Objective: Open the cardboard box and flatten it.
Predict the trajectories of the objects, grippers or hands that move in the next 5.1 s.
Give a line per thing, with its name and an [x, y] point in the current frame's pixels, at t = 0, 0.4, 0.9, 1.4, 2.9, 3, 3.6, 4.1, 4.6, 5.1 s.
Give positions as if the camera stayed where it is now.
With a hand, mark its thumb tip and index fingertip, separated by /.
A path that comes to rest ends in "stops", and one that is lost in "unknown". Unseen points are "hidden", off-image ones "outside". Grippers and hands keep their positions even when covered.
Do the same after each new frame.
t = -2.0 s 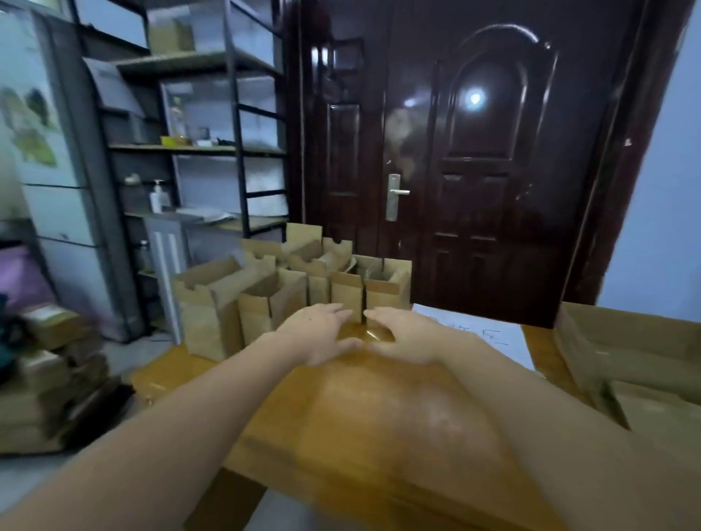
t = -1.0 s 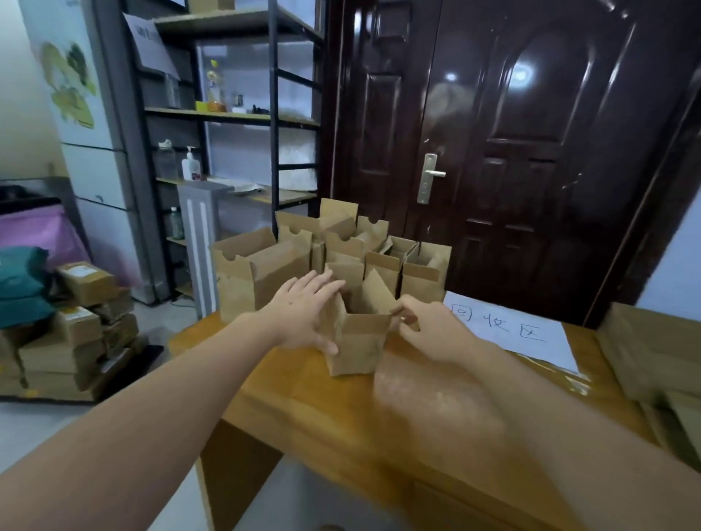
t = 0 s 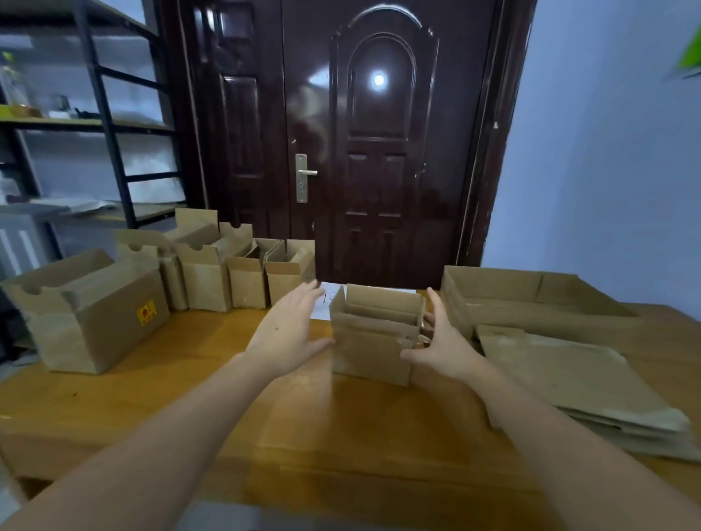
small brown cardboard box: [375, 339] [378, 339] [372, 300] [374, 348] [359, 351] [354, 347] [365, 347] stops
strip of clear packing tape: hidden hidden [372, 304] [371, 305] [354, 317] [349, 313] [365, 314] stops
left hand: [338, 339]/[326, 285] [346, 351]/[341, 348] [331, 269]/[324, 306] [335, 300]/[329, 324] [359, 329]/[341, 306] [355, 323]/[336, 299] [373, 324]/[351, 303] [367, 360]/[369, 310] [368, 357]/[369, 321] [364, 352]/[367, 315]
right hand: [399, 358]/[427, 289] [397, 377]/[409, 341] [400, 307]/[411, 319] [412, 305]/[411, 323] [384, 320]/[381, 333] [380, 321]/[376, 331] [391, 335]/[388, 302] [372, 361]/[370, 314] [372, 351]/[380, 329] [369, 374]/[367, 323]

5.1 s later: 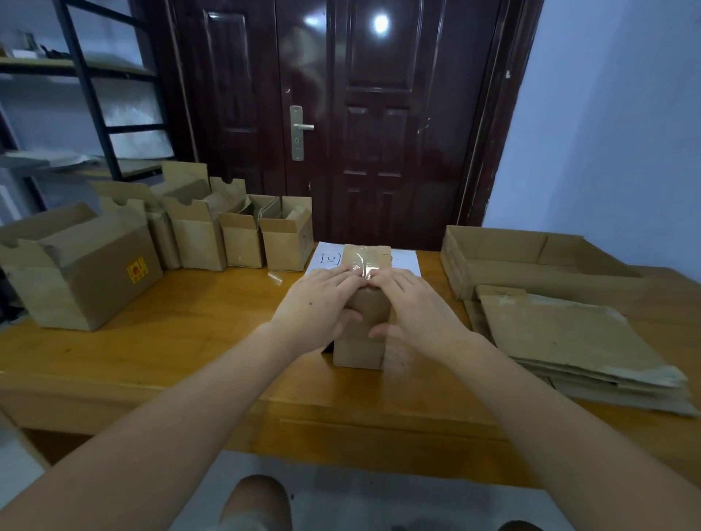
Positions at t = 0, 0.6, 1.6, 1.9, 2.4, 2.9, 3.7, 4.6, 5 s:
small brown cardboard box: [365, 309] [360, 309] [348, 305] [340, 301] [342, 322] [344, 335] stops
strip of clear packing tape: [367, 268] [362, 269] [350, 271] [343, 262] [346, 277] [348, 304] [342, 299] [342, 303] [341, 305]
left hand: [364, 310]/[367, 273] [354, 325]/[360, 269] [341, 327]/[342, 273] [336, 315]/[338, 263] [340, 333]/[343, 279] [342, 352]/[343, 301] [331, 360]/[327, 359] [340, 347]/[335, 338] [333, 327]/[335, 327]
right hand: [368, 332]/[367, 280] [358, 330]/[361, 280] [362, 356]/[379, 277] [351, 366]/[362, 280] [380, 343]/[366, 296] [357, 363]/[356, 302] [345, 361]/[351, 361] [351, 350]/[352, 349] [349, 351]/[349, 340]

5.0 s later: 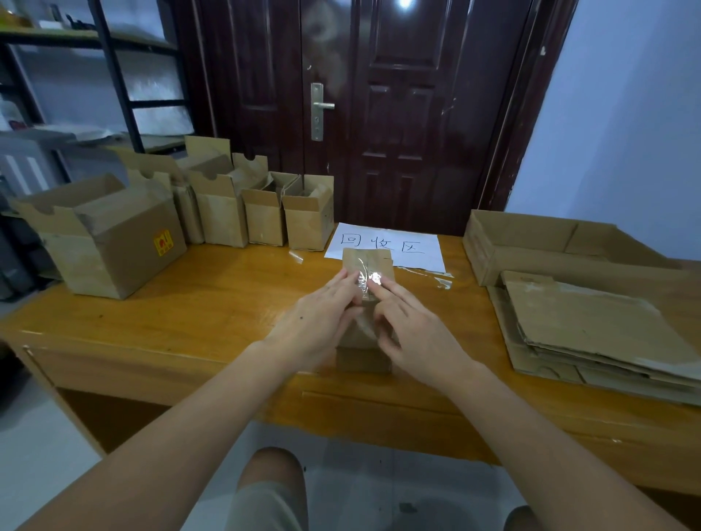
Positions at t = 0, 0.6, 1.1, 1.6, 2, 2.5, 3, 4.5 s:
small brown cardboard box: [366, 311] [366, 310] [367, 311] [367, 312] [368, 312] [370, 313] [386, 319] [398, 333]
strip of clear packing tape: [367, 284] [368, 290] [368, 283] [370, 283] [369, 278] [372, 279] [387, 290] [403, 303]
left hand: [359, 305]/[360, 305] [363, 307]/[365, 290] [357, 298]/[361, 299] [359, 292]/[365, 287] [358, 294]/[360, 283] [350, 281]/[364, 290] [410, 334]/[376, 296] [397, 281]/[401, 262]
right hand: [374, 330]/[373, 319] [377, 308]/[370, 289] [377, 316]/[371, 292] [383, 294]/[375, 272] [382, 295]/[377, 286] [382, 310]/[377, 304] [408, 323]/[390, 259] [395, 269]/[393, 275]

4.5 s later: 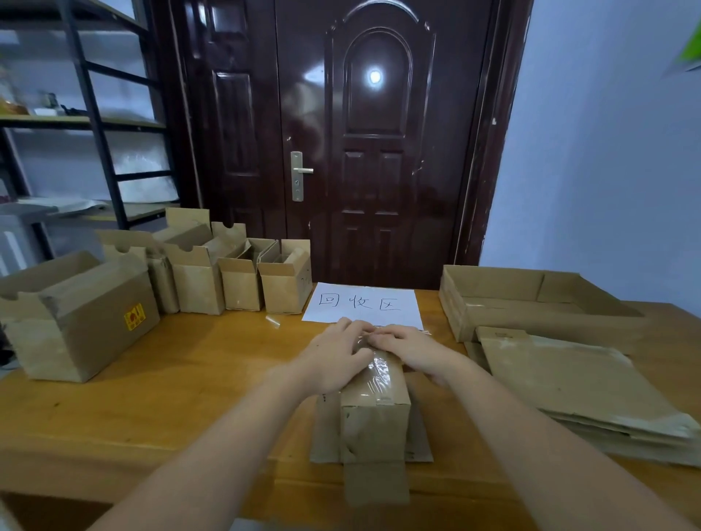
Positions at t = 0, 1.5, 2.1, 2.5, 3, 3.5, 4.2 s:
strip of clear packing tape: [377, 370] [379, 353] [380, 353] [381, 353] [382, 357] [387, 363] [389, 372]
left hand: [369, 348]/[373, 327] [376, 334]/[368, 330] [369, 333]/[363, 334] [367, 348]/[369, 334] [373, 344]/[365, 354] [373, 355]/[375, 361] [386, 386]/[377, 390]
right hand: [367, 335]/[366, 341] [382, 330]/[378, 334] [385, 340]/[379, 330] [384, 338]/[379, 327] [379, 351]/[379, 330] [379, 372]/[377, 350] [399, 395]/[389, 373]

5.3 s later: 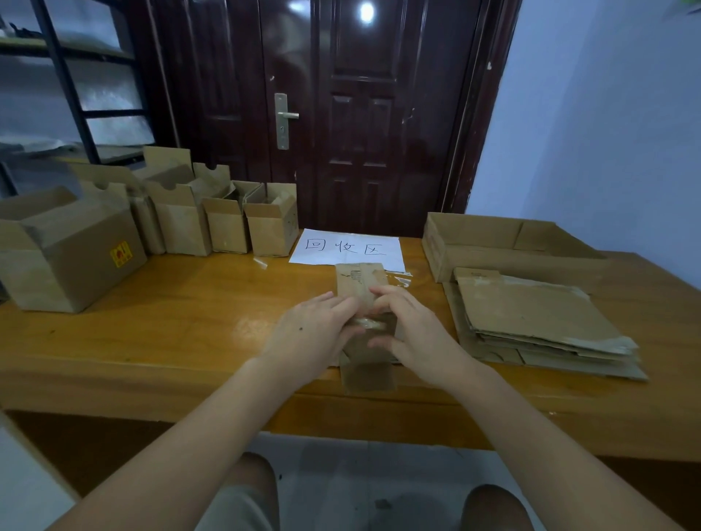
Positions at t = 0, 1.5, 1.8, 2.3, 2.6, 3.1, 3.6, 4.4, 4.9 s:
strip of clear packing tape: [369, 323] [372, 335] [365, 331] [384, 261] [405, 237] [442, 222] [457, 244] hidden hidden
left hand: [363, 326]/[358, 321] [365, 333]/[360, 342] [371, 333]/[357, 330] [383, 263]/[380, 278] [402, 237]/[377, 248] [434, 232]/[418, 214] [418, 237]/[406, 225] [346, 262]/[363, 253] [353, 287]/[361, 257]
right hand: [373, 335]/[369, 316] [369, 338]/[370, 328] [373, 329]/[374, 325] [391, 269]/[391, 254] [414, 237]/[408, 221] [450, 228]/[448, 224] [458, 227]/[456, 233] [374, 264]/[357, 258] [398, 267]/[381, 269]

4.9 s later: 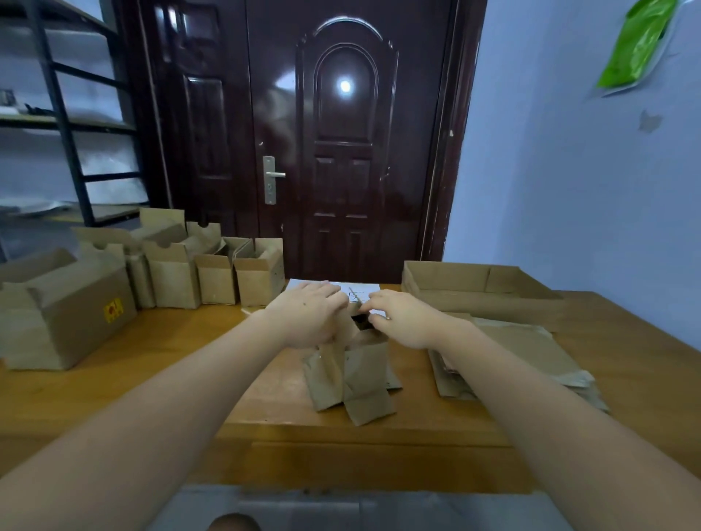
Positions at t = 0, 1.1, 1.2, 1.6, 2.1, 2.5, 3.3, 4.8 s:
small brown cardboard box: [355, 361] [357, 343] [354, 341] [348, 342] [335, 315] [336, 349] [337, 376] [500, 341]
left hand: [334, 334]/[341, 306] [334, 345]/[333, 303] [333, 340]/[326, 304] [333, 342]/[305, 290] [317, 309]/[294, 269] [314, 363]/[307, 314] [319, 392]/[308, 349] [499, 349]/[458, 311]
right hand: [374, 313]/[360, 316] [380, 306]/[375, 293] [392, 299]/[388, 294] [410, 292]/[378, 306] [374, 308]/[391, 272] [366, 373]/[369, 314] [353, 388]/[366, 341] [527, 335]/[535, 316]

